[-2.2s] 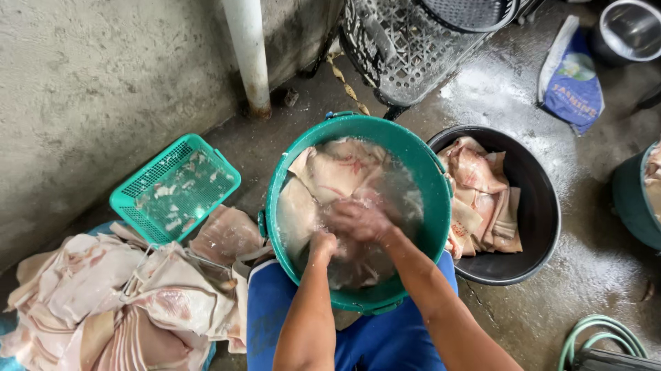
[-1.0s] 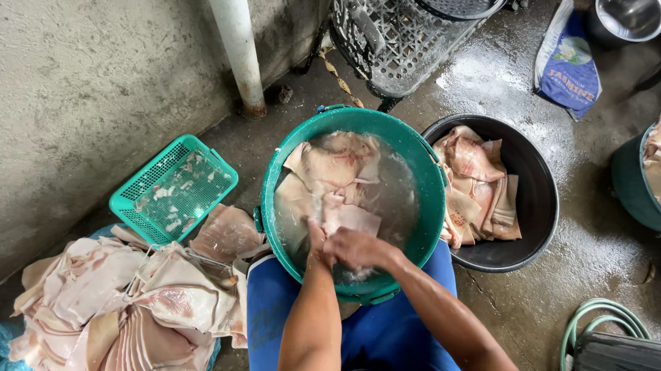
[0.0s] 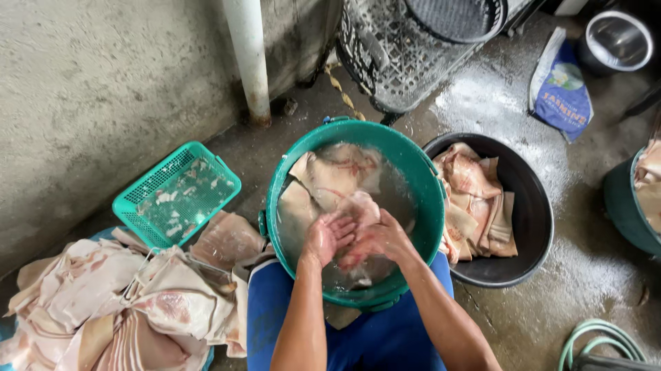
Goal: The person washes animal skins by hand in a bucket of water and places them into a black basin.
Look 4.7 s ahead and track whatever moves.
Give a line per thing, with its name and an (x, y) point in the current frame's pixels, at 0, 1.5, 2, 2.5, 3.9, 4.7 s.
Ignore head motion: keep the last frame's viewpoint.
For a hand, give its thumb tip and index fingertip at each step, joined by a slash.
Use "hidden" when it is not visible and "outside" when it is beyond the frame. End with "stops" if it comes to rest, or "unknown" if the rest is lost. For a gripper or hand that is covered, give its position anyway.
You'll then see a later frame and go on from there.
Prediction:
pink red-veined animal skin: (359, 218) (372, 167) stops
pale flat animal skin: hidden (368, 205) (366, 212) (364, 218) (369, 224) (390, 186)
left hand: (328, 213)/(339, 210) (337, 217)/(326, 203) (342, 231)/(338, 225) (327, 218)/(317, 221) (320, 215)/(329, 217) (284, 199)/(308, 190)
right hand: (370, 216)/(357, 218) (370, 208)/(370, 196) (360, 208)/(362, 193) (372, 216)/(376, 214) (334, 232)/(330, 216) (382, 167)/(371, 161)

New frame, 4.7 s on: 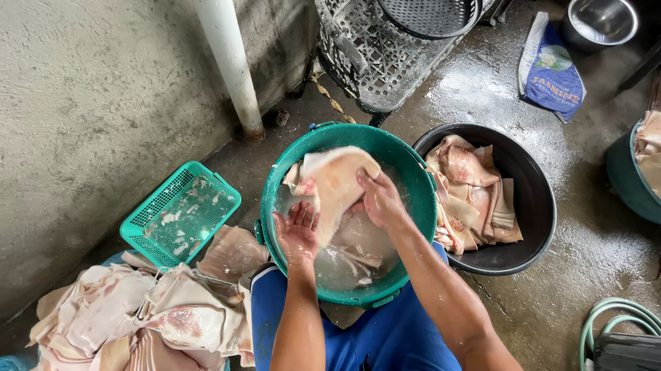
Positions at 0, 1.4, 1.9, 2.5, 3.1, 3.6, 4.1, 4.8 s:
pale flat animal skin: (337, 185) (334, 157) (334, 157) (334, 157) hidden hidden hidden hidden
bunch of pale pink animal skins: hidden (328, 220) (327, 238) (319, 171) (327, 167) (323, 170) (347, 204) (348, 223)
left hand: (273, 213)/(298, 202) (288, 224)/(305, 214) (312, 225)/(319, 225) (337, 178)/(334, 176) (315, 175)/(293, 179) (317, 188)/(294, 185) (329, 193)/(311, 185) (338, 236)/(331, 222)
right hand: (359, 171)/(350, 167) (330, 240)/(330, 224) (336, 250)/(324, 232) (338, 186)/(340, 173) (343, 176)/(339, 183) (334, 170)/(338, 175) (361, 204)/(360, 202) (363, 245)/(359, 224)

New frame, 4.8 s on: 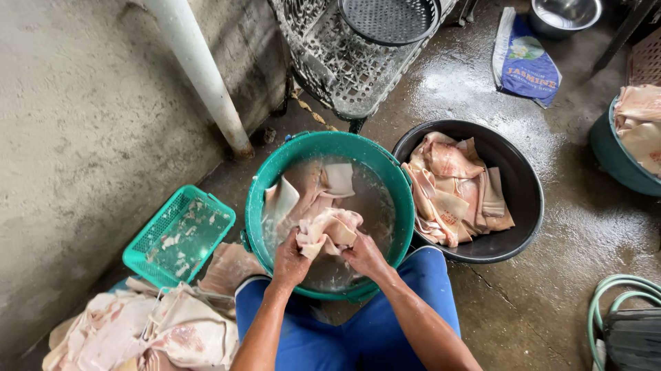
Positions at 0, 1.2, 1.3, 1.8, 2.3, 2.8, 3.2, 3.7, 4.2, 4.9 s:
bunch of pale pink animal skins: (327, 230) (321, 236) (325, 234) (337, 248) (333, 241) (336, 240) (337, 239) (337, 240) (337, 241) (345, 215)
left hand: (319, 243)/(311, 231) (310, 251)/(297, 241) (313, 254)/(301, 243) (325, 255)/(312, 242) (325, 250)/(317, 236) (327, 250)/(319, 236) (328, 251)/(319, 237) (329, 252)/(320, 237) (331, 253)/(321, 237) (331, 228)/(323, 210)
right hand: (344, 251)/(339, 230) (344, 245)/(342, 228) (344, 243)/(342, 225) (359, 258)/(360, 240) (362, 257)/(362, 238) (364, 256)/(363, 236) (362, 254)/(362, 236) (363, 255)/(362, 235) (362, 255)/(362, 236) (368, 235)/(372, 214)

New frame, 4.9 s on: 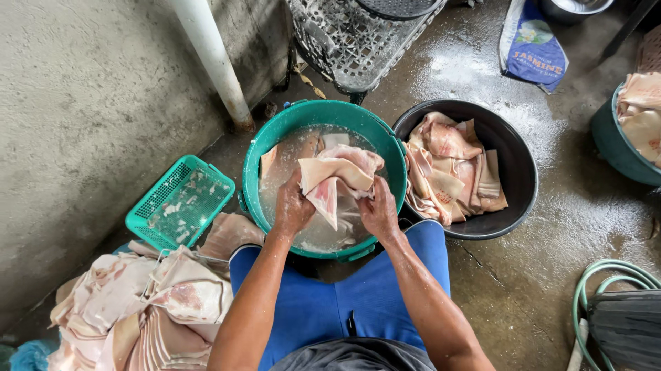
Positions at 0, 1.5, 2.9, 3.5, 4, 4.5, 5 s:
bunch of pale pink animal skins: (337, 177) (330, 193) (470, 215) (476, 195) (466, 208) stops
folded orange-pink animal skins: hidden hidden hidden hidden hidden (359, 248) (347, 219)
left hand: (322, 187)/(315, 171) (320, 196)/(318, 181) (489, 206)/(485, 191) (489, 205)/(499, 184) (332, 211)/(327, 194) (314, 229)/(310, 216) (318, 215)/(316, 207)
right hand: (359, 199)/(363, 178) (352, 213)/(356, 199) (490, 232)/(502, 229) (489, 203)/(498, 194) (358, 212)/(359, 196) (348, 252)/(342, 238) (351, 210)/(351, 204)

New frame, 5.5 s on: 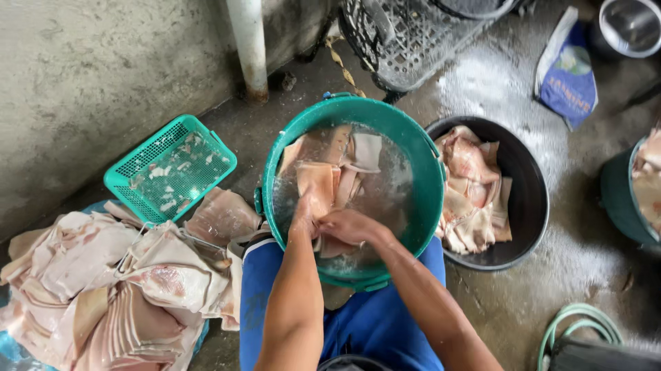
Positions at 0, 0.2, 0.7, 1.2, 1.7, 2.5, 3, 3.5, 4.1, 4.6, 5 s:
folded orange-pink animal skins: (322, 196) (329, 206) (327, 197) (339, 187) (328, 201) (319, 192) (314, 199) (330, 217) (333, 205) (360, 195) (330, 194)
left hand: (311, 187)/(326, 189) (319, 197)/(327, 198) (310, 194)/(334, 195) (309, 193)/(327, 196) (304, 199)/(311, 204) (316, 197)/(333, 197) (305, 198)/(320, 200) (309, 199)/(327, 198) (325, 193)/(317, 194) (327, 199)/(342, 200) (312, 191)/(325, 200)
right hand: (329, 225)/(326, 224) (360, 199)/(365, 195) (326, 214)/(339, 194) (352, 186)/(356, 176) (339, 192)/(343, 178) (326, 213)/(326, 207) (332, 216)/(336, 213) (336, 220)/(340, 221) (345, 216)/(347, 216) (366, 205)/(361, 199) (339, 202)/(341, 186)

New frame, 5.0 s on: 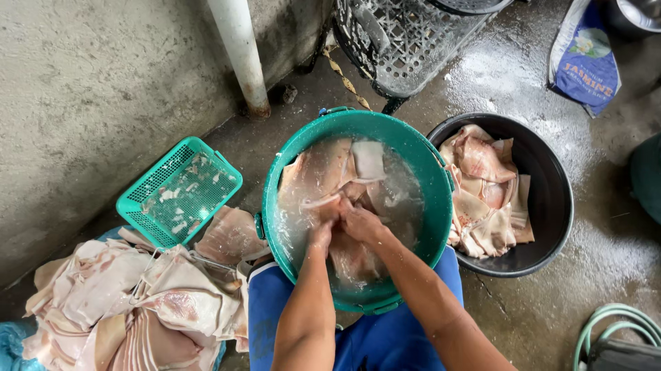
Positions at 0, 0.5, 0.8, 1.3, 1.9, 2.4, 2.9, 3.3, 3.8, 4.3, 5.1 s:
folded orange-pink animal skins: (333, 211) (333, 245) (325, 240) (359, 263) (352, 242) (346, 250) (347, 216) (391, 198) (357, 239) stops
large tan animal skin: (326, 167) (321, 185) (331, 184) (377, 192) (354, 205) hidden hidden hidden hidden hidden hidden
left hand: (314, 209)/(328, 217) (321, 225)/(334, 229) (323, 222)/(337, 226) (331, 224)/(342, 227) (322, 207)/(341, 207) (325, 225)/(323, 227) (350, 223)/(342, 211) (376, 223)/(371, 198) (342, 254)/(341, 244) (340, 251)/(337, 242) (342, 251)/(340, 239)
right hand: (341, 221)/(342, 204) (322, 177)/(330, 178) (312, 176)/(315, 172) (402, 200)/(406, 201) (344, 195)/(349, 176) (336, 219)/(335, 205) (362, 217)/(355, 222) (392, 229)/(391, 209) (365, 256)/(367, 238) stops

